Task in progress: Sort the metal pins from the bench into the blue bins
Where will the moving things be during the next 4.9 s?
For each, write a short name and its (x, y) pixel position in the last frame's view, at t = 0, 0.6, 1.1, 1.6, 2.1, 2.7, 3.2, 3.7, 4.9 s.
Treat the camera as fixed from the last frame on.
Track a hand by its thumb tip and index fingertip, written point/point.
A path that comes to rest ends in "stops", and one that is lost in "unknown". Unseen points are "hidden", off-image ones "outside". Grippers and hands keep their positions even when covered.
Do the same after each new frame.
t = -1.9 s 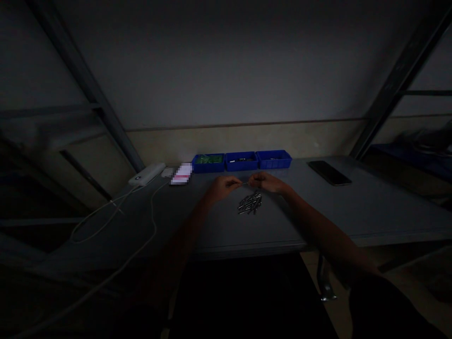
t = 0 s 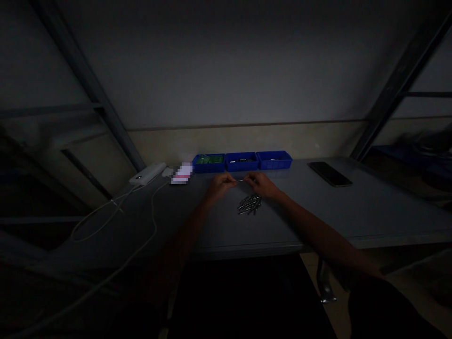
thin metal pin: hidden hidden hidden hidden hidden (239, 189) (239, 182) (238, 179) (239, 174)
left hand: (237, 183)/(234, 185) (240, 186)/(240, 186) (237, 182)/(238, 183) (237, 182)/(238, 184) (244, 196)/(244, 194) (235, 192)/(235, 193) (233, 181)/(233, 187) (236, 181)/(234, 188) (235, 178)/(235, 182)
right hand: (244, 179)/(246, 184) (244, 174)/(249, 185) (243, 177)/(245, 181) (246, 179)/(245, 180) (267, 164)/(279, 149) (243, 184)/(241, 184) (244, 183)/(244, 186) (241, 183)/(240, 185) (242, 177)/(243, 180)

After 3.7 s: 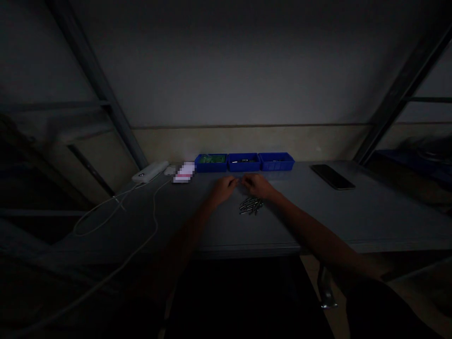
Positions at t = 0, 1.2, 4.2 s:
thin metal pin: (239, 180) (241, 175) (251, 156)
right hand: (243, 184)/(241, 186) (244, 178)/(244, 181) (247, 163)/(246, 159)

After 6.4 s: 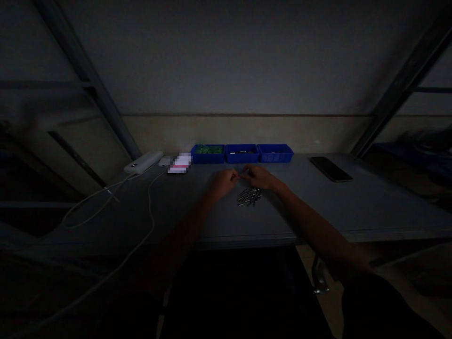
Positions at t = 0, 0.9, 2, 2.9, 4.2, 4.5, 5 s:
thin metal pin: (242, 174) (239, 166) (275, 144) hidden hidden hidden hidden
thin metal pin: hidden hidden hidden (240, 183) (240, 172) stops
left hand: (238, 178)/(240, 180) (234, 168)/(235, 172) (246, 193)/(244, 192) (233, 187)/(235, 191) (234, 173)/(235, 178) (236, 172)/(236, 176) (235, 172)/(237, 174)
right hand: (242, 178)/(242, 173) (243, 169)/(242, 166) (272, 146)/(276, 143) (245, 182)/(243, 181) (243, 175)/(244, 176) stops

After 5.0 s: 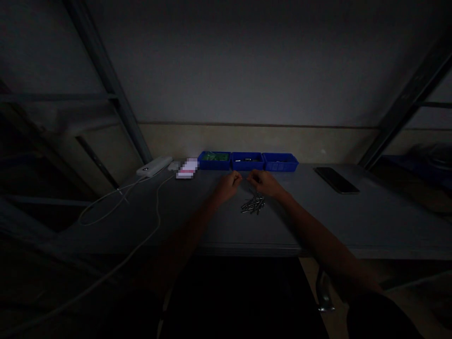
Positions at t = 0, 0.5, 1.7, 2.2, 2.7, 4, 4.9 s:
thin metal pin: (244, 177) (280, 152) hidden hidden hidden hidden hidden
thin metal pin: hidden hidden (245, 175) (265, 154) hidden hidden hidden
thin metal pin: hidden hidden hidden hidden (247, 192) (246, 174) hidden
left hand: (240, 179)/(242, 180) (245, 192)/(247, 193) (240, 176)/(241, 182) (244, 185)/(253, 182) (244, 191)/(244, 192) (243, 177)/(242, 180) (246, 198)/(247, 201)
right hand: (246, 179)/(247, 180) (277, 154)/(287, 152) (248, 177)/(246, 176) (266, 153)/(265, 159) (249, 179)/(250, 176) (249, 176)/(249, 180) (259, 171)/(261, 168)

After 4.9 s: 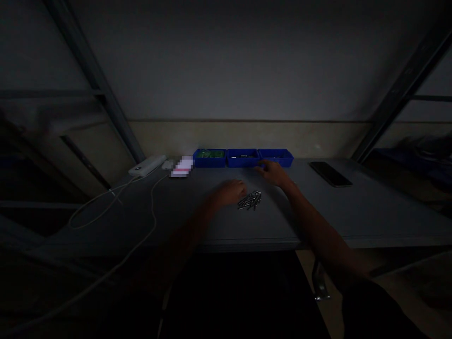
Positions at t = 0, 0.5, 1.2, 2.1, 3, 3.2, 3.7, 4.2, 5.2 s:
thin metal pin: hidden (241, 184) (244, 184) (239, 176) (243, 174) (241, 173) (241, 174) (240, 170) hidden
left hand: (243, 195)/(243, 197) (234, 185)/(237, 189) (237, 185)/(239, 187) (233, 182)/(237, 182) (237, 176)/(238, 176) (237, 174)/(238, 175) (235, 174)/(237, 177) (235, 172)/(237, 177) (244, 201)/(246, 199)
right hand: (255, 168)/(256, 164) (303, 169)/(303, 175) (269, 173)/(266, 171) (243, 181)/(241, 182) (246, 176)/(245, 178) (245, 175)/(244, 178) (244, 176)/(243, 175) (245, 175)/(243, 174) (276, 152)/(287, 152)

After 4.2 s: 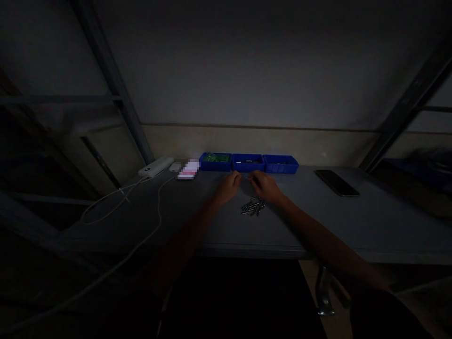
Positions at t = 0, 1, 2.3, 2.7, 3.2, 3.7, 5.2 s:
thin metal pin: hidden hidden (239, 187) (241, 186) (243, 186) (244, 180) (244, 179)
left hand: (240, 177)/(241, 182) (248, 206)/(249, 205) (233, 189)/(238, 188) (234, 193)/(240, 189) (237, 192)/(242, 190) (241, 185)/(241, 183) (240, 182)/(240, 178)
right hand: (249, 180)/(248, 179) (281, 159)/(293, 159) (247, 193)/(243, 194) (247, 192)/(246, 192) (247, 193)/(244, 191) (251, 189)/(245, 187) (249, 183)/(248, 179)

